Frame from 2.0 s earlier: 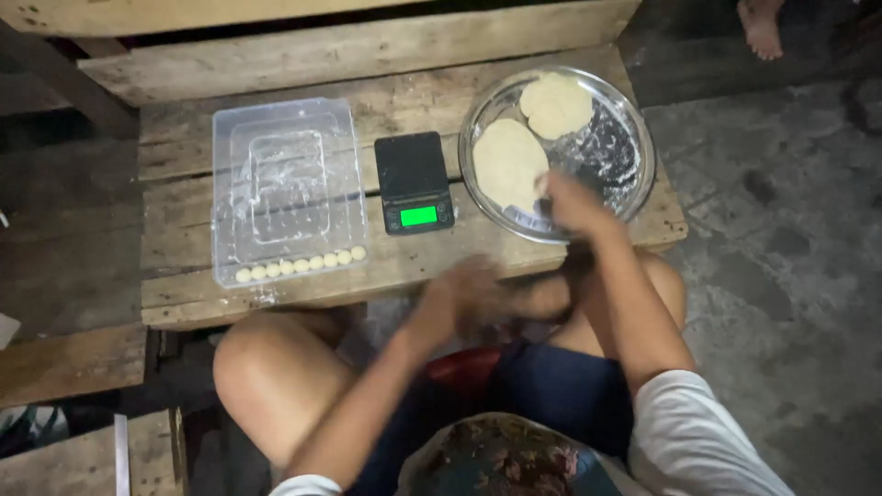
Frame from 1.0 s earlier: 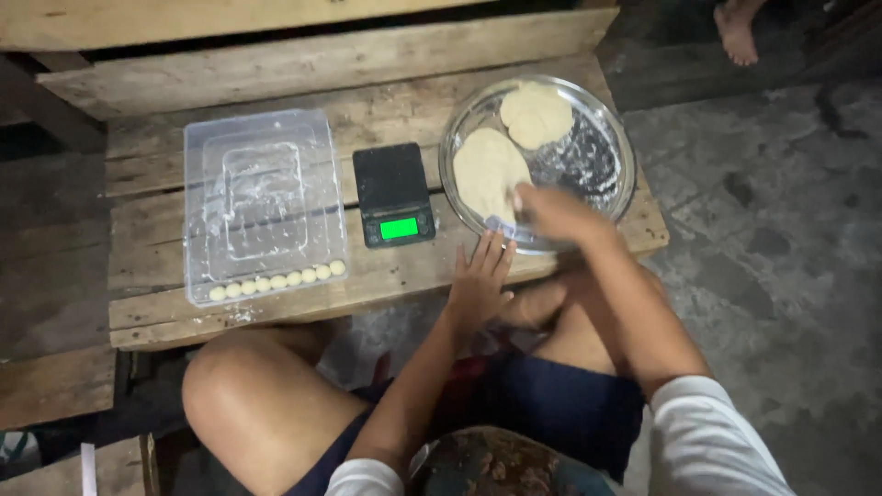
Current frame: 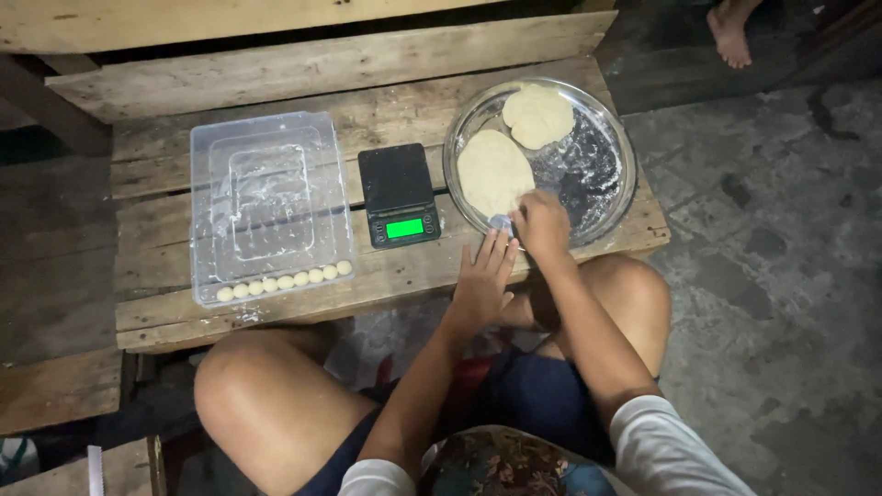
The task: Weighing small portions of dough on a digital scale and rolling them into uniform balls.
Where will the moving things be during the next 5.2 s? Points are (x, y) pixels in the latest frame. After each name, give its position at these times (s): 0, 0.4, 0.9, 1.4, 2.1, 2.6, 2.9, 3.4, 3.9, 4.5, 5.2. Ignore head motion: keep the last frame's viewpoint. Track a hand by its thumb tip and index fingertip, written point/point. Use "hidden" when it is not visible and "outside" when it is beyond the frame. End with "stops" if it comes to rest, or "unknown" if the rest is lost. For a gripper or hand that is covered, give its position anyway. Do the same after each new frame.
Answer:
small dough portion: hidden hidden hidden hidden (528, 210) (547, 214) (540, 217) (450, 260) (444, 279) (464, 257) (409, 213)
left hand: (508, 296)/(515, 241) (507, 297)/(512, 248) (507, 297)/(513, 247) (507, 293)/(515, 240) (508, 293)/(518, 238) (505, 295)/(515, 239) (518, 288)/(511, 239) (455, 272)/(452, 265) (452, 291)/(450, 276) (456, 283)/(441, 259) (409, 222)/(404, 212)
right hand: (515, 214)/(521, 207) (512, 217)/(520, 213) (505, 216)/(529, 192) (510, 205)/(518, 205) (523, 217)/(530, 214) (551, 222)/(553, 212) (553, 218)/(560, 192) (461, 280)/(477, 232) (452, 280)/(454, 270) (477, 258)/(475, 256) (505, 242)/(513, 218)

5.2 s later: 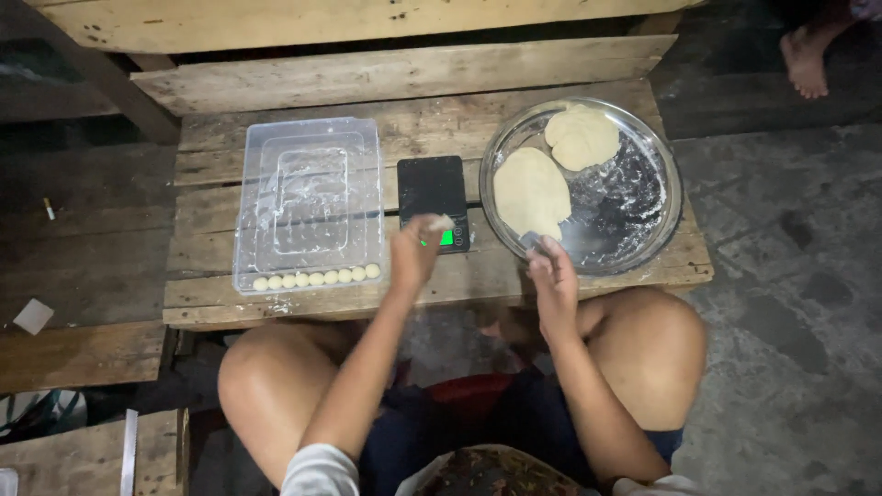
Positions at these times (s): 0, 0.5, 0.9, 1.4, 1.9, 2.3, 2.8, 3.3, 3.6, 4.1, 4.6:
small dough portion: (441, 223) (432, 203) (439, 208) stops
pinch of dough: hidden hidden hidden hidden hidden (555, 232) (560, 242) (574, 205) (480, 202) (442, 192) (438, 189)
left hand: (440, 233)/(436, 222) (422, 193)/(424, 183) (419, 238)/(419, 233) (369, 264)/(363, 271) (378, 263)/(371, 273) (375, 256)/(367, 269) stops
right hand: (535, 262)/(546, 239) (548, 259)/(554, 240) (554, 259)/(558, 242) (532, 248)/(545, 238) (545, 249)/(560, 237) (548, 241)/(555, 236) (557, 245)/(563, 245) (580, 214)/(576, 207) (483, 201)/(479, 203) (445, 199)/(448, 191) (443, 188)/(443, 188)

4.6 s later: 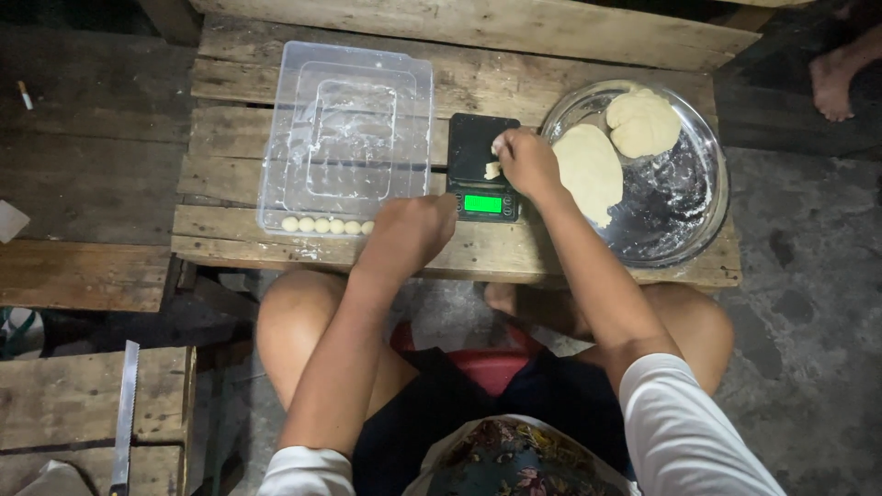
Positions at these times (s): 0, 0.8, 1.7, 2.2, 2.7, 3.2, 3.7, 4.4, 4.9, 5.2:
pinch of dough: hidden hidden hidden hidden (615, 222) (626, 224) (597, 198) (525, 246) (537, 254) (540, 185)
left hand: (446, 214)/(435, 227) (446, 213)/(438, 227) (470, 246)/(459, 248) (458, 237)/(447, 247) (456, 232)/(448, 248) (449, 233)/(444, 250) (447, 232)/(445, 248) (527, 263)/(532, 234) (497, 244)/(496, 244) (451, 195)/(451, 191)
right hand: (503, 148)/(501, 149) (512, 152)/(500, 138) (620, 229)/(625, 222) (602, 229)/(611, 224) (610, 228)/(620, 217) (628, 221)/(643, 218) (614, 200)/(633, 181) (538, 245)/(545, 222) (540, 251)/(553, 229) (557, 181)/(566, 160)

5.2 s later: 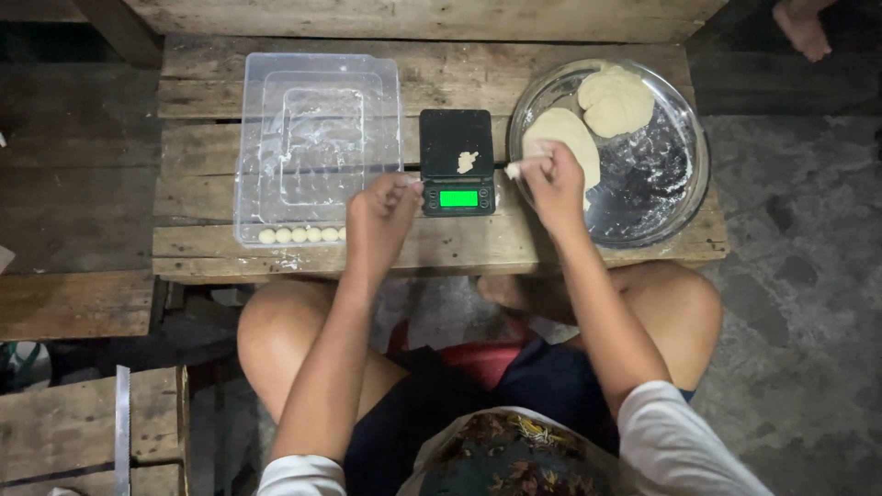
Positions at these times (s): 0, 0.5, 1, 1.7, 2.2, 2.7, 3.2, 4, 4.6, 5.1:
pinch of dough: (513, 171) (476, 133) (467, 138) (469, 143) (490, 156) (490, 156) (490, 156) (479, 155) hidden hidden
left hand: (416, 188)/(416, 185) (420, 187)/(425, 182) (425, 190)/(427, 185) (430, 194)/(429, 190) (429, 193)/(431, 188) (430, 192)/(430, 187) (430, 193)/(431, 188) (433, 194)/(431, 190) (466, 218)/(466, 218) (482, 239)/(478, 224)
right hand: (528, 165)/(535, 143) (487, 123)/(487, 108) (471, 136)/(474, 113) (473, 140)/(475, 111) (482, 130)/(485, 107) (502, 151)/(502, 141) (502, 157)/(501, 146) (483, 153)/(482, 148) (456, 228)/(451, 204) (550, 212)/(543, 213)

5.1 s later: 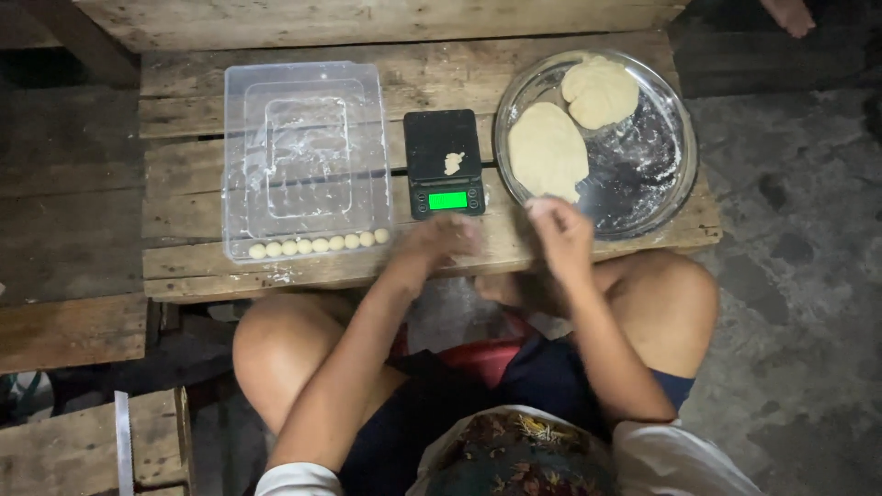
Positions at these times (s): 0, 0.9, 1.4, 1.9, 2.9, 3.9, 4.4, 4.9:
left hand: (468, 239)/(463, 224) (408, 196)/(410, 184) (398, 189)/(401, 180) (396, 189)/(400, 182) (395, 188)/(398, 179) (391, 180)/(394, 172) (375, 190)/(389, 204) (412, 197)/(411, 195)
right hand: (534, 207)/(528, 209) (581, 198)/(588, 191) (579, 209)/(581, 202) (570, 207)/(575, 203) (524, 162)/(523, 167) (462, 127)/(450, 120) (579, 179)/(577, 173) (576, 208)/(575, 199)

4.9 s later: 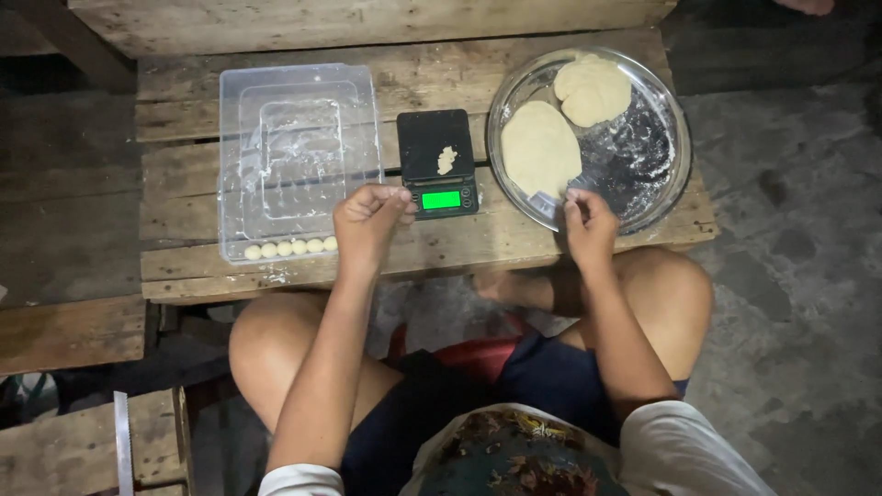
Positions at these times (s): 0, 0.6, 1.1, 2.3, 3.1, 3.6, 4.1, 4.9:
small dough portion: (446, 160) (446, 160) (446, 161) (438, 290) hidden hidden hidden hidden
left hand: (403, 195)/(402, 193) (409, 209)/(408, 204) (363, 188)/(379, 203) (415, 264)/(434, 267) (478, 274)/(483, 243) (463, 315)/(466, 256) (431, 265)/(471, 261) (462, 296)/(478, 273)
right hand: (569, 204)/(568, 195) (531, 194)/(532, 186) (445, 174)/(444, 153) (435, 305)/(431, 273) (488, 274)/(497, 240) (459, 367)/(444, 264) (450, 309)/(459, 257) (423, 269)/(430, 218)

